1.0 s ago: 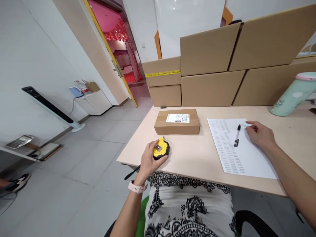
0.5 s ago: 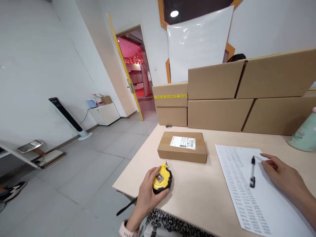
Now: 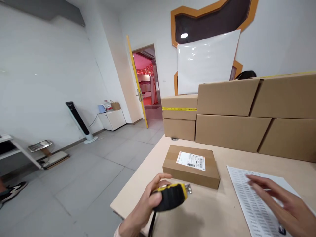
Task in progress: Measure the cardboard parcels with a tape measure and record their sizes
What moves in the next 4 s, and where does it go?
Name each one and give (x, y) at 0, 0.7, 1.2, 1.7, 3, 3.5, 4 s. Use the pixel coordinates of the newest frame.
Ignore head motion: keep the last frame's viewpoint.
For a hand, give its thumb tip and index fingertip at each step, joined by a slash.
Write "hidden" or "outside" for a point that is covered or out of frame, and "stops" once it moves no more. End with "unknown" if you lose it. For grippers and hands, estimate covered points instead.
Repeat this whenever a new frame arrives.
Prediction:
yellow and black tape measure: (170, 196) (161, 149) (155, 148) hidden (155, 149) stops
left hand: (163, 192)/(171, 177) (159, 141)/(165, 146) (152, 140)/(154, 146) unknown

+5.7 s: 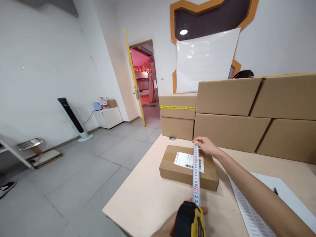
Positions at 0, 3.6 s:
yellow and black tape measure: (189, 221) (144, 211)
left hand: (191, 206)/(202, 207) (131, 222)/(148, 186)
right hand: (194, 142)/(193, 144) (217, 146)/(212, 148)

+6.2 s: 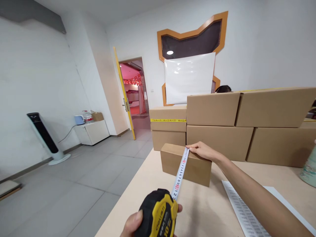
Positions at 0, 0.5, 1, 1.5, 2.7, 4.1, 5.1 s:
yellow and black tape measure: hidden hidden outside (172, 221) (166, 203) stops
black and clear pen: outside outside outside (283, 227) outside (306, 213) (305, 214)
right hand: (189, 150)/(185, 150) (189, 149)/(185, 151) (213, 167)/(210, 162) (274, 209)/(278, 211) (262, 197)/(274, 207) (271, 209)/(283, 216) (271, 208)/(284, 216)

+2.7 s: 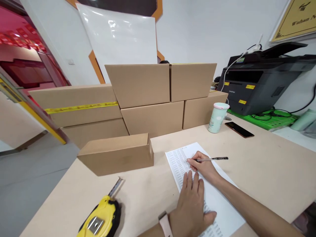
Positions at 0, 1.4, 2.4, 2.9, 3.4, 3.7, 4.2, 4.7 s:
right hand: (188, 159)/(194, 162) (193, 164)/(198, 165) stops

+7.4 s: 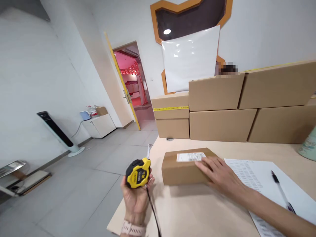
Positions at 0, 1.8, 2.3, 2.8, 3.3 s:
yellow and black tape measure: (138, 173) (134, 178) stops
left hand: (129, 174)/(140, 167) (131, 167)/(137, 176) (131, 167)/(137, 178) stops
right hand: (208, 175)/(195, 163) (216, 159)/(218, 165) stops

